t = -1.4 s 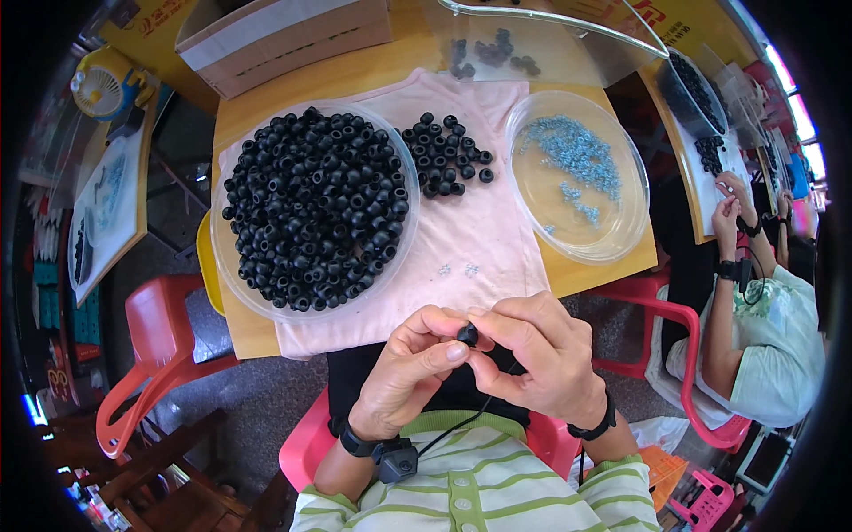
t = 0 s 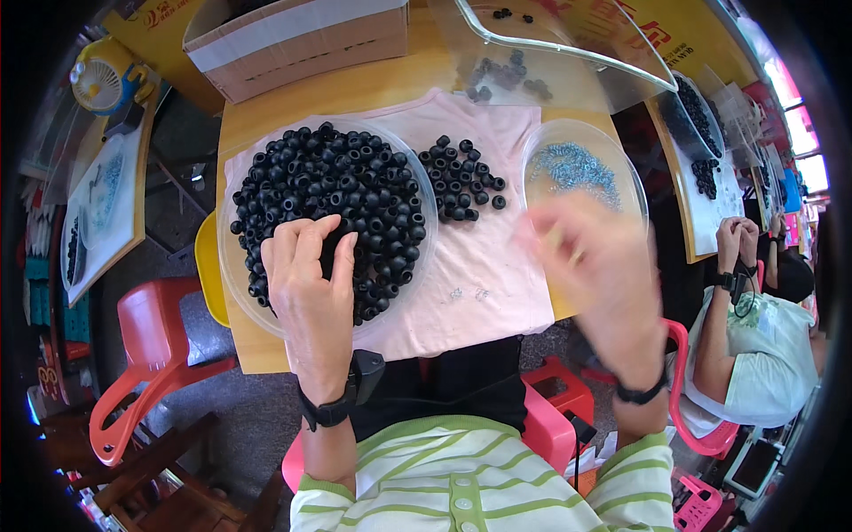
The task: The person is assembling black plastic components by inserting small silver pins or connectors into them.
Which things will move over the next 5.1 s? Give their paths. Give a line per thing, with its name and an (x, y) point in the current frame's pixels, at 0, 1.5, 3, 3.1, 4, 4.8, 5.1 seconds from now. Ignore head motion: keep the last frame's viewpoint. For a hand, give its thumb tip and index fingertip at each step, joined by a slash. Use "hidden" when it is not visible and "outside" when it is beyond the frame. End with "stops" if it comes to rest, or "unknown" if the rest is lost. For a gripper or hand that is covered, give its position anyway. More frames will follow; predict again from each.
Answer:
black plastic bead: hidden (467, 351) (407, 358) (403, 367) (394, 375) (450, 371) (443, 369)
small black plastic plunger: hidden hidden hidden hidden (382, 251) (493, 291) (492, 301)
small silver spring: (482, 294) (480, 352) hidden hidden hidden hidden hidden
left hand: (346, 241)/(334, 223) (443, 351)/(454, 333) (397, 366)/(390, 353) (391, 373)/(384, 359) (382, 382)/(378, 365) (444, 375)/(442, 357) (436, 373)/(436, 354)
right hand: (529, 246)/(535, 215) (488, 360)/(491, 342) (436, 353)/(421, 328) (420, 319)/(410, 298) (397, 260)/(397, 246) (503, 299)/(506, 288) (503, 304)/(503, 295)

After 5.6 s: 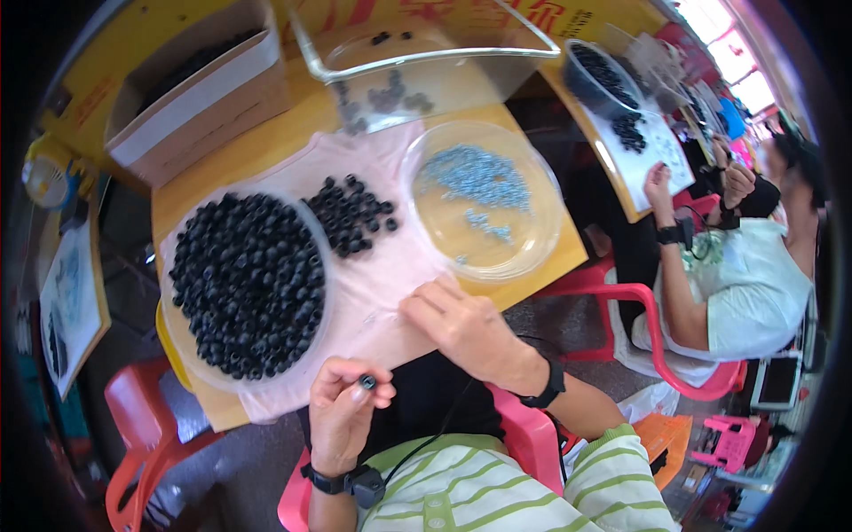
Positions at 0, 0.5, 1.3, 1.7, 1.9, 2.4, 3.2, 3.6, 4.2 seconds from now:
black plastic bead: (367, 382) (388, 368) (403, 360) (412, 367) (417, 340) (434, 251) (465, 76) hidden hidden
small black plastic plunger: (400, 339) (394, 361) hidden hidden hidden hidden hidden hidden hidden
left hand: (361, 389)/(359, 371) (382, 380)/(381, 357) (392, 372)/(392, 359) (400, 375)/(408, 345) (355, 367)/(366, 346) (355, 376)/(377, 357) unknown
right hand: (427, 321)/(414, 306) (406, 365)/(401, 353) (416, 365)/(409, 343) (429, 373)/(424, 350) (407, 381)/(418, 366) (399, 390)/(412, 379) (474, 92)/(488, 84) (447, 53)/(470, 49) (394, 331)/(394, 319)

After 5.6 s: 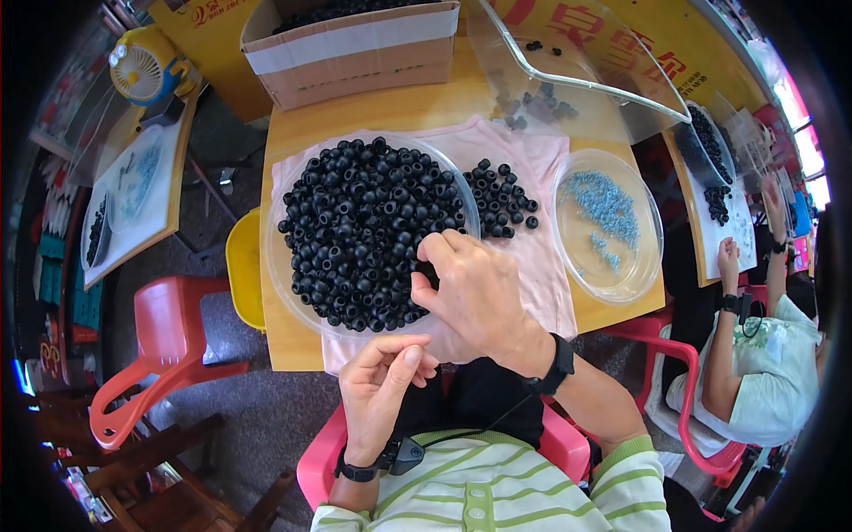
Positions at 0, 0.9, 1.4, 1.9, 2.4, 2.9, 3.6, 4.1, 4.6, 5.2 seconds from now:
black plastic bead: hidden (452, 303) (471, 323) (405, 362) (448, 382) (463, 374) (491, 380) (472, 378) (475, 380) (471, 369)
black plastic bead: hidden (475, 319) (520, 289) stops
small silver spring: (490, 304) (490, 304) (490, 304) (490, 304) (490, 304) hidden hidden (491, 380) (481, 378) hidden
left hand: (413, 351)/(424, 340) (453, 319)/(450, 286) (466, 337)/(464, 313) (396, 375)/(389, 353) (440, 383)/(450, 368) (452, 382)/(460, 358) (484, 384)/(485, 367) (465, 390)/(467, 369) (467, 390)/(468, 370) (465, 380)/(467, 363)
right hand: (424, 274)/(433, 262) (486, 331)/(494, 313) (525, 299)/(534, 289) (482, 336)/(487, 325) (510, 318)/(506, 300) (506, 317)/(504, 307) (507, 308)/(501, 295) (496, 384)/(494, 371) (490, 382)/(486, 370) (490, 379)/(476, 365)

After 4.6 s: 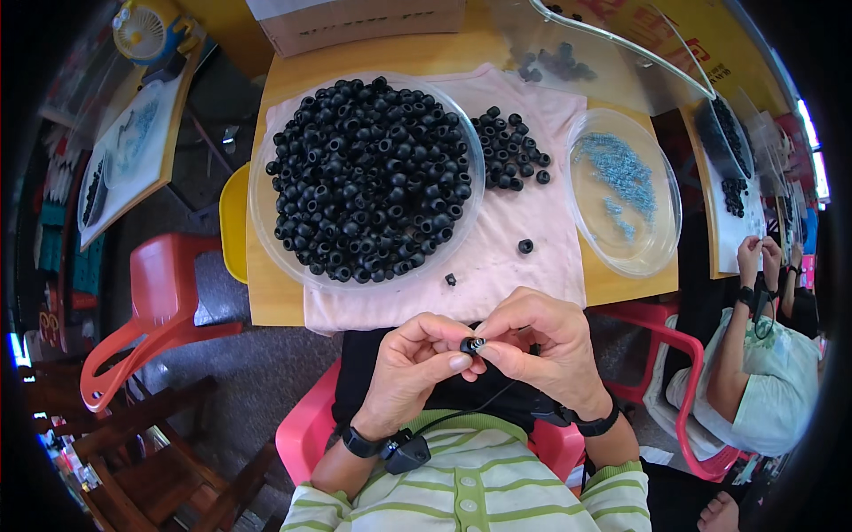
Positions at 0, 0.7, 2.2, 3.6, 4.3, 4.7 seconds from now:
black plastic bead: (470, 346) (466, 334) (499, 334) hidden hidden hidden
black plastic bead: (526, 246) (526, 246) (526, 246) (526, 246) (519, 249) (536, 294)
small black plastic plunger: (450, 279) (450, 279) (513, 326) hidden hidden hidden
left hand: (460, 357)/(463, 334) (458, 346)/(462, 326) (485, 345)/(491, 332) (427, 241)/(424, 227) (486, 293)/(489, 276) (506, 291)/(520, 282)
right hand: (486, 349)/(482, 334) (487, 347)/(472, 328) (514, 334)/(514, 314) (624, 24)/(641, 33) (520, 261)/(532, 244) (539, 307)/(551, 286)

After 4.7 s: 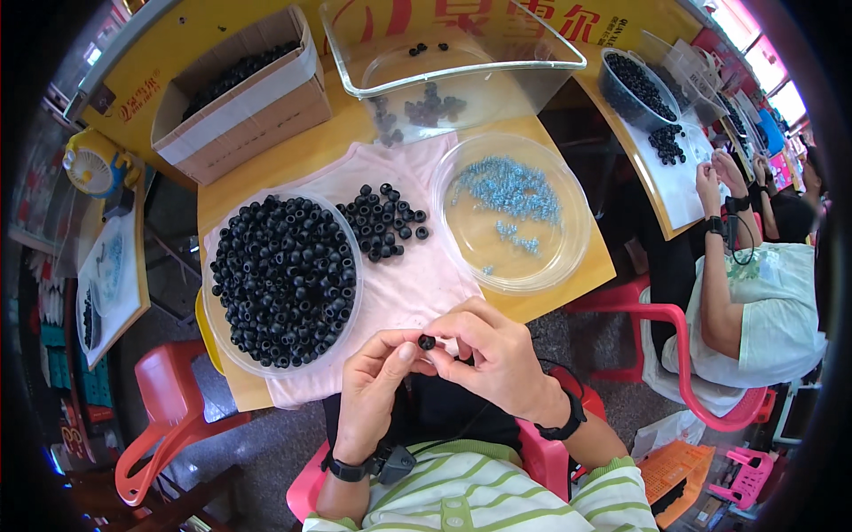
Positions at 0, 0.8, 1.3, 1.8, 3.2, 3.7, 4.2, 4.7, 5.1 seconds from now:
black plastic bead: (426, 342) (426, 410) (367, 427) (361, 423) (404, 382) (407, 356) hidden hidden hidden
tangled silver springs: hidden hidden hidden hidden hidden (495, 244) (420, 339) stops
left hand: (405, 345)/(422, 332) (424, 426)/(415, 402) (367, 447)/(352, 418) (363, 439)/(345, 411) (407, 385)/(403, 365) (395, 336)/(409, 336) (418, 353)/(408, 325) (417, 348)/(412, 328) (414, 350)/(413, 335)
right hand: (438, 351)/(437, 332) (498, 326)/(491, 291) (316, 309)/(312, 301) (317, 304)/(311, 294) (494, 267)/(493, 262) (507, 249)/(495, 237) (430, 334)/(424, 323) (431, 335)/(432, 340) (430, 338)/(432, 344)

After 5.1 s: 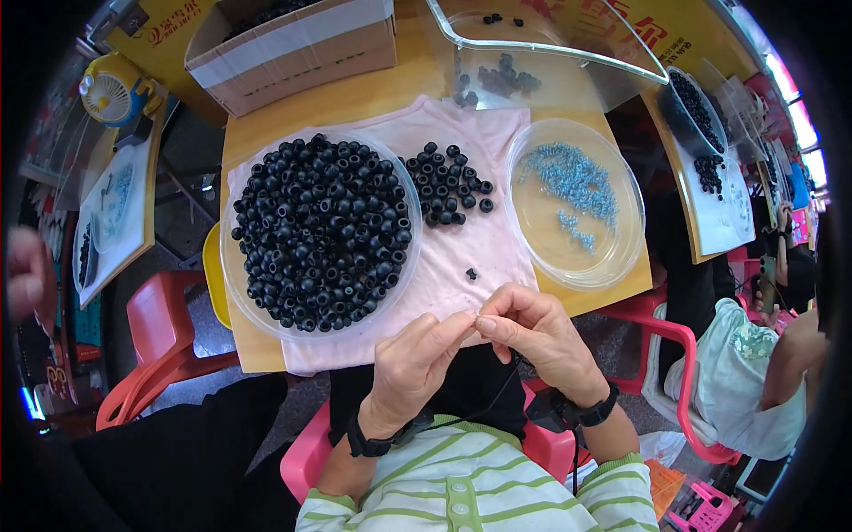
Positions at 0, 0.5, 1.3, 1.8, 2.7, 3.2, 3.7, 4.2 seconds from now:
tangled silver springs: (477, 319) (466, 314) (464, 310) (473, 316) (475, 296) (469, 299) (464, 302) hidden
left hand: (459, 330)/(463, 314) (458, 320)/(456, 316) (455, 314)/(458, 316) (468, 325)/(466, 306) (444, 350)/(436, 339) (438, 350)/(453, 329) (444, 380)/(461, 370) (449, 387)/(466, 377)
right hand: (485, 321)/(482, 327) (477, 321)/(481, 313) (474, 320)/(475, 307) (485, 311)/(480, 310) (486, 318)/(486, 306) (503, 351)/(514, 313) (707, 430)/(735, 386) (690, 417)/(714, 380)

